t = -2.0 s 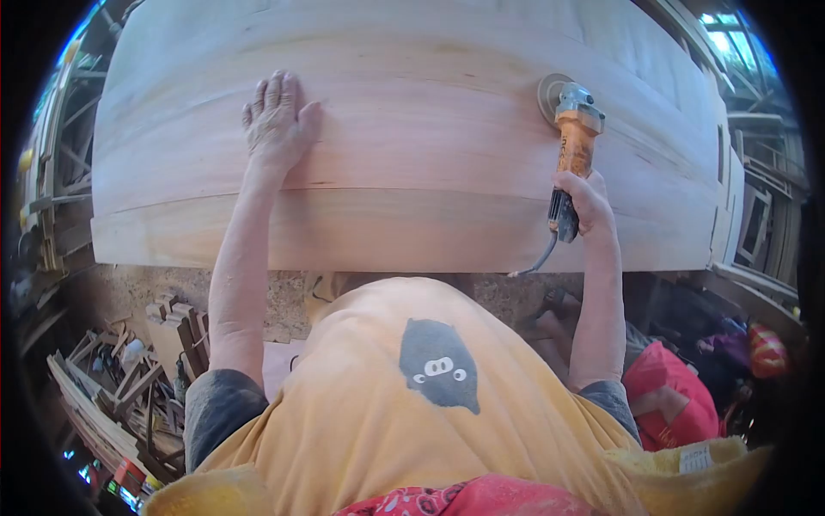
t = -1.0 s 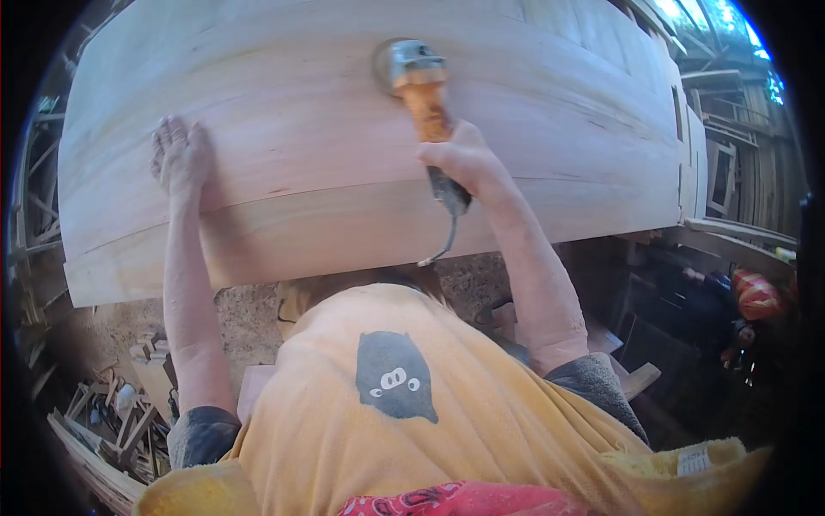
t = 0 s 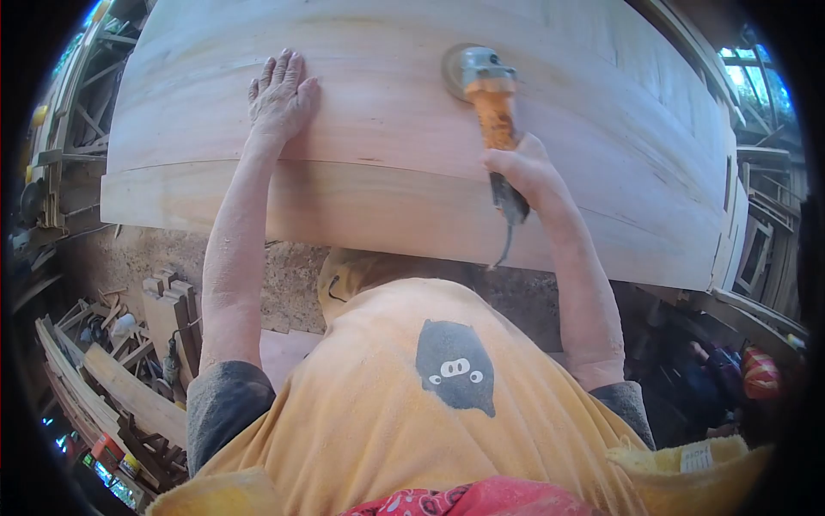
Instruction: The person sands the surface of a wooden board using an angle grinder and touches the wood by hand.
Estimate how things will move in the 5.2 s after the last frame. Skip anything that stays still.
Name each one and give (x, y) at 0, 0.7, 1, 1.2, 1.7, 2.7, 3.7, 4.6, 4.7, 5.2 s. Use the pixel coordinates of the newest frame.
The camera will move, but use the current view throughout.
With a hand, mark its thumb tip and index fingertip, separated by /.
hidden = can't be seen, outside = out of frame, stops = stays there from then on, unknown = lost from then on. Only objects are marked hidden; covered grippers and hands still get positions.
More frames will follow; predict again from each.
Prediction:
orange angle grinder: (495, 116) (458, 105) (602, 164) (629, 175) (625, 174) (521, 109) (440, 107) (533, 123) (490, 114) (494, 114)
black power cord: (496, 263) (452, 260) (564, 276) (592, 277) (581, 277) (485, 260) (476, 259) (377, 291) (372, 283) (371, 237)
left hand: (310, 79)/(293, 54) (259, 83)/(237, 66) (300, 72)/(266, 57) (367, 74)/(334, 47) (456, 106)/(447, 68) (394, 171)/(394, 152) (440, 287)/(451, 271) (161, 203)/(162, 199) (191, 176)/(189, 171) (229, 215)/(225, 170)
right hand: (487, 156)/(496, 158) (452, 149)/(465, 156) (589, 192)/(591, 196) (619, 200)/(619, 204) (610, 197)/(610, 201) (504, 140)/(515, 150) (442, 144)/(459, 151) (527, 160)/(536, 168) (487, 152)/(501, 161) (487, 151)/(502, 164)

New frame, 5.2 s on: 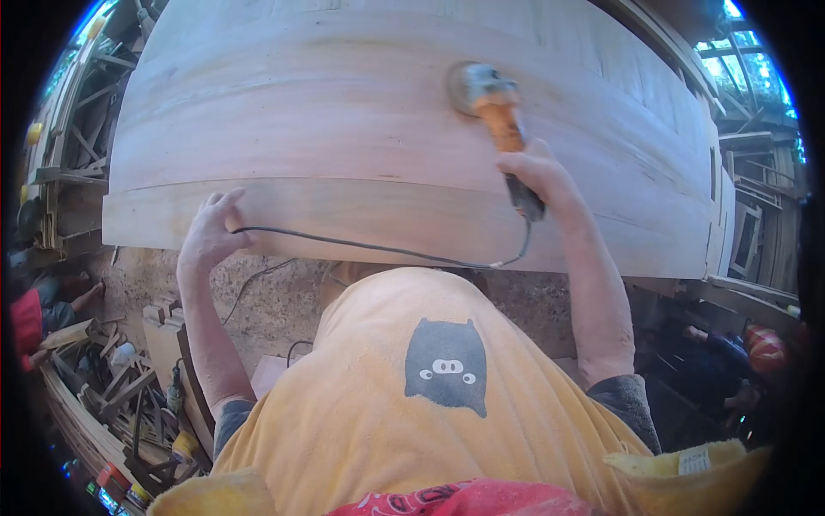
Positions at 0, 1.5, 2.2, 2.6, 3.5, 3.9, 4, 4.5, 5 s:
orange angle grinder: (503, 129) (474, 122) (508, 133) (575, 153) (414, 113) (586, 164) (612, 177) (594, 155) (349, 99)
black power cord: (393, 250) (510, 258) (500, 271) (518, 270) (471, 257) (545, 267) (562, 268) (561, 265) (415, 253)
left hand: (250, 232)/(244, 188) (428, 143)/(421, 140) (529, 138)/(521, 141) (594, 161)/(584, 158) (434, 101)/(426, 107) (601, 169)/(591, 166) (625, 182)/(616, 178) (611, 159)/(600, 154) (361, 76)/(359, 83)
right hand: (499, 163)/(512, 174) (472, 155)/(480, 161) (490, 171)/(490, 169) (559, 178)/(553, 177) (409, 170)/(411, 157) (570, 198)/(564, 196) (597, 206)/(590, 203) (582, 191)/(576, 189) (358, 148)/(363, 150)

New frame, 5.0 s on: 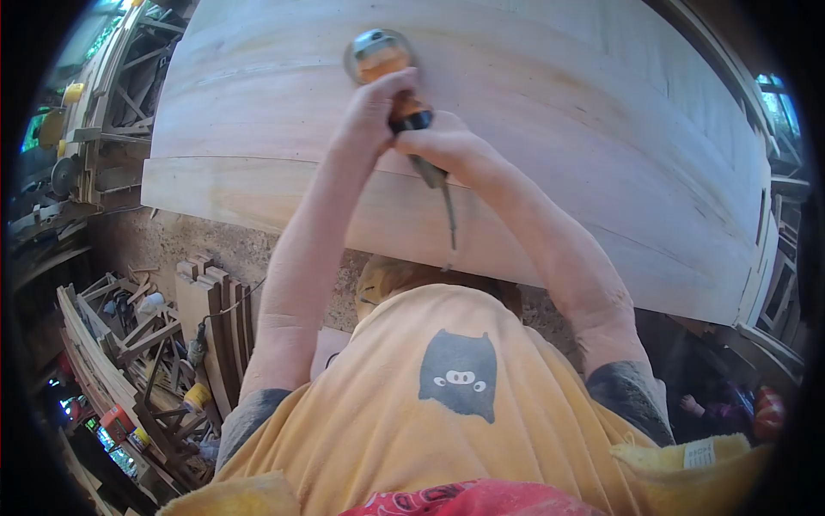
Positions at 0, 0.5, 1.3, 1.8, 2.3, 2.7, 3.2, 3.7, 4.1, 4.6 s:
orange angle grinder: (400, 93) (536, 136) (616, 176) (684, 230) (541, 128) (419, 105) (651, 186) (696, 225) (579, 136) (456, 115)
black power cord: (451, 262) (501, 280) (570, 291) (617, 307) (554, 282) (466, 264) (592, 293) (639, 304) (588, 283) (494, 270)
left hand: (414, 70)/(412, 76) (560, 133)/(548, 132) (632, 177)/(622, 173) (695, 239)/(688, 232) (565, 116)/(554, 118) (435, 77)/(432, 82) (671, 188)/(660, 182) (708, 233)/(700, 227) (601, 130)/(591, 129) (475, 89)/(474, 94)
right hand: (405, 147)/(411, 147) (515, 191)/(515, 189) (594, 218)/(589, 213) (669, 255)/(662, 249) (538, 179)/(537, 178) (426, 154)/(433, 154) (635, 220)/(629, 215) (681, 249)/(676, 246) (579, 186)/(576, 185) (474, 163)/(477, 161)

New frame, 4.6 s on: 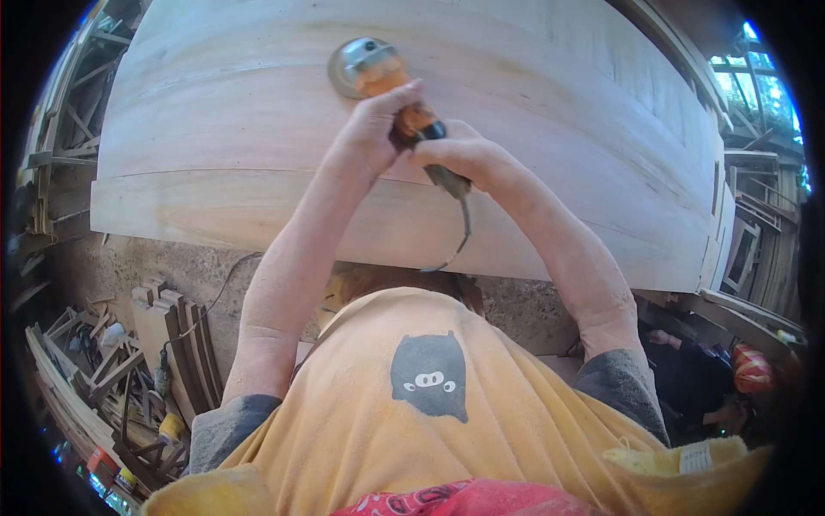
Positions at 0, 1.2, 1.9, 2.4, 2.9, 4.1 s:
orange angle grinder: (397, 108) (641, 192) (390, 111) (583, 162) (653, 198) (551, 105)
black power cord: (446, 263) (593, 285) (450, 267) (540, 279) (597, 284) (524, 245)
left hand: (416, 81)/(415, 86) (656, 195)/(649, 194) (409, 87)/(407, 94) (561, 159)/(544, 153) (511, 127)/(493, 87) (280, 82)/(244, 68)
right hand: (416, 156)/(420, 154) (627, 214)/(626, 209) (404, 157)/(413, 156) (569, 184)/(571, 190) (639, 211)/(639, 216) (540, 133)/(548, 142)

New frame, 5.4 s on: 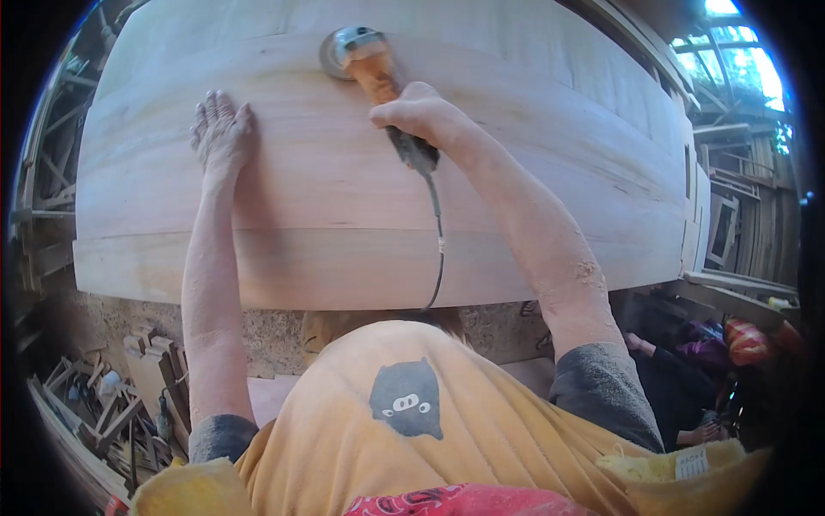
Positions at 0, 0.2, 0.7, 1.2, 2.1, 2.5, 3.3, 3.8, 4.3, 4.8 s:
orange angle grinder: (382, 86) (508, 106) (549, 114) (284, 57) (591, 134) (581, 147) (458, 183) (485, 192) (467, 173) (346, 150)
black power cord: (441, 245) (480, 249) (533, 252) (359, 193) (554, 247) (544, 262) (415, 307) (410, 303) (443, 311) (379, 313)
left hand: (243, 107)/(216, 93) (237, 108)/(211, 95) (246, 105)/(215, 90) (203, 93)/(184, 82) (444, 74)/(424, 38) (462, 89)/(453, 54) (282, 65)/(268, 39) (274, 74)/(263, 52) (321, 174)/(324, 166) outside
right hand: (379, 120)/(398, 130) (496, 129)/(502, 136) (541, 133)/(544, 140) (276, 81)/(295, 85) (580, 149)/(579, 155) (565, 157)/(569, 166) (434, 210)/(445, 215) (461, 213)/(464, 216) (452, 198)/(463, 206) (341, 184)/(361, 188)

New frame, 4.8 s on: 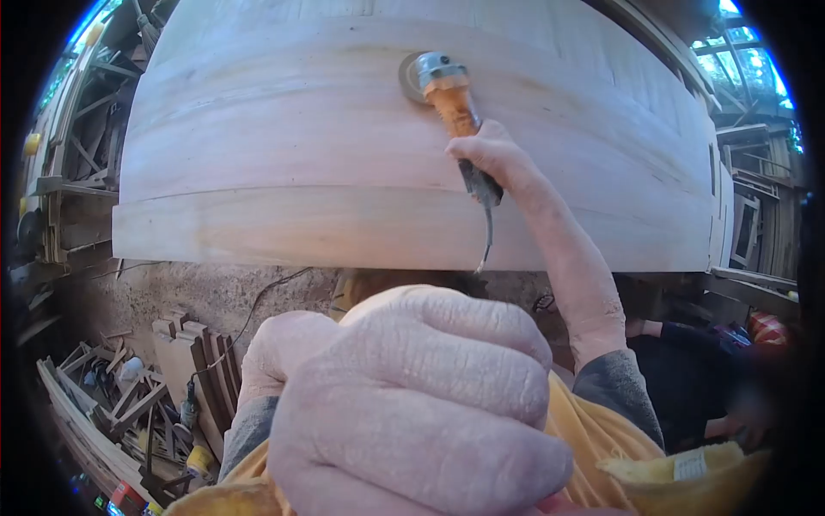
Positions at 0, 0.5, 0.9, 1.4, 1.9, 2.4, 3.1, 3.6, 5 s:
orange angle grinder: (458, 116) (512, 147) (523, 153) (552, 170) (547, 147) (278, 122) (472, 127) (595, 167) (443, 101)
black power cord: (481, 264) (503, 278) (498, 273) (489, 265) (514, 250) (335, 236) (446, 248) (548, 263) (431, 249)
left hand: (523, 471)/(552, 475) (586, 441)/(608, 434) (593, 398)/(608, 391) (478, 318)/(518, 302) (247, 433)/(235, 430) (196, 127)/(194, 121) (305, 116)/(283, 91) (336, 113)/(308, 89) (251, 111)/(247, 88)
right hand: (454, 145)/(467, 151) (503, 175)/(510, 185) (511, 179)/(518, 185) (537, 183)/(541, 190) (536, 166)/(540, 170) (282, 154)/(297, 158) (459, 152)/(469, 162) (583, 179)/(582, 183) (434, 134)/(446, 124)

